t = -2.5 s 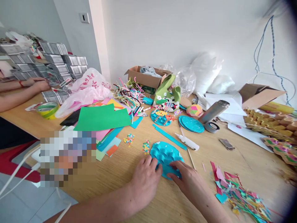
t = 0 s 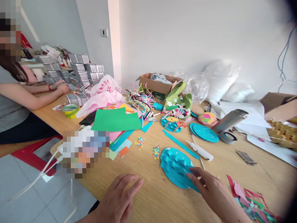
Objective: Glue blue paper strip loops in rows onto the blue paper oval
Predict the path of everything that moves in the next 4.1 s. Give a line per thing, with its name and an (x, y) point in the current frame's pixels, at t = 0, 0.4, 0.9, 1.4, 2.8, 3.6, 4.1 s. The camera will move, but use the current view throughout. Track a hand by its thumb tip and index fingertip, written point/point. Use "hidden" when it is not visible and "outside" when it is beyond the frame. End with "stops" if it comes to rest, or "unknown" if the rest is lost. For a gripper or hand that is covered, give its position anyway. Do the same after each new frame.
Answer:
left hand: (126, 197)/(144, 183) (156, 181)/(169, 168) (167, 182)/(174, 174) (167, 182)/(173, 172) (171, 188)/(181, 180) (173, 192)/(182, 181) (175, 193)/(181, 181)
right hand: (189, 173)/(188, 174) (192, 173)/(191, 177) (189, 182)/(189, 178) (190, 181)/(188, 178) (188, 180)/(185, 175) (188, 178)/(184, 174) (186, 179)/(183, 175)

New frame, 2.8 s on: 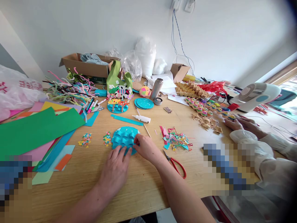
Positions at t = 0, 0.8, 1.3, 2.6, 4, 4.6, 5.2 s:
left hand: (124, 161)/(131, 149) (127, 163)/(132, 150) (129, 162)/(132, 150) (126, 164)/(130, 152) (131, 164)/(132, 149) (135, 163)/(132, 149) (135, 161)/(132, 149)
right hand: (136, 146)/(133, 144) (135, 145)/(133, 144) (135, 146)/(132, 145) (134, 146)/(132, 144) (134, 145)/(132, 146) (134, 144)/(134, 146) (131, 143)/(135, 146)

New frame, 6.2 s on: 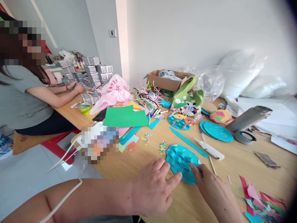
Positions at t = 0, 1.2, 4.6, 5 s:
blue paper strip: (186, 170) (187, 171) (191, 175) (194, 175)
left hand: (174, 193)/(182, 173) (150, 165)/(157, 148) (170, 189)/(180, 175) (182, 158)/(194, 158)
right hand: (190, 166)/(197, 176) (193, 167)/(200, 179) (201, 172)/(201, 176) (205, 167)/(203, 177)

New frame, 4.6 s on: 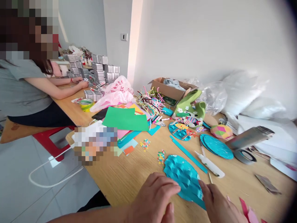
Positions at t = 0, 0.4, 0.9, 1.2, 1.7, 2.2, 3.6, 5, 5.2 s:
blue paper strip: (189, 190) (194, 192) (190, 189) (187, 187) (187, 189) (187, 189) (187, 191) (184, 188) (184, 187)
left hand: (170, 205)/(184, 191) (183, 171)/(197, 173) (179, 189)/(182, 197) outside/(190, 210) (182, 204)/(184, 195) (179, 202)/(184, 192) (176, 195)/(183, 190) stops
right hand: (201, 188)/(200, 193) (205, 184)/(203, 194) (206, 184)/(204, 194) (204, 186)/(203, 193) (199, 197)/(201, 199) (201, 198)/(198, 194) (199, 204)/(203, 213) (189, 198)/(197, 210) (190, 198)/(197, 211)

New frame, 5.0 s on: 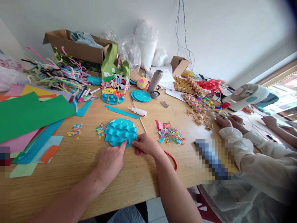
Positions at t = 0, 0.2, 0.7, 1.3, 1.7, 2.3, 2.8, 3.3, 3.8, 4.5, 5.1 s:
left hand: (121, 150)/(126, 142) (121, 150)/(126, 142) (121, 150)/(126, 142) (121, 151)/(126, 142) (125, 156)/(133, 144) (125, 152)/(132, 144) stops

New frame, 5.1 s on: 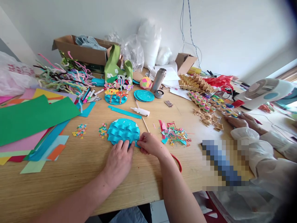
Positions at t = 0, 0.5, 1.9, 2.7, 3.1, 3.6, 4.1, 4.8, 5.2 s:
blue paper oval with loops: (123, 133) (123, 133) (123, 133) (123, 133) (124, 134) (122, 138) (120, 144) (122, 154) (119, 160)
blue paper strip: (130, 141) (131, 141) (128, 141) (126, 141) (128, 142) (122, 148) (116, 155) (108, 161) (101, 158)
left hand: (129, 153)/(134, 142) (128, 152)/(134, 143) (110, 134)/(118, 127) (103, 128)/(103, 120) (105, 128)/(104, 120) (107, 124)/(105, 119) (106, 122)/(101, 116) (108, 121)/(109, 120) (109, 120)/(112, 119)
right hand: (139, 144)/(139, 144) (139, 143)/(139, 143) (138, 142)/(132, 143) (139, 146)/(131, 148) (142, 127)/(140, 120) (146, 122)/(142, 120) (135, 128)/(134, 123) (139, 133)/(138, 137) (137, 141)/(137, 141)

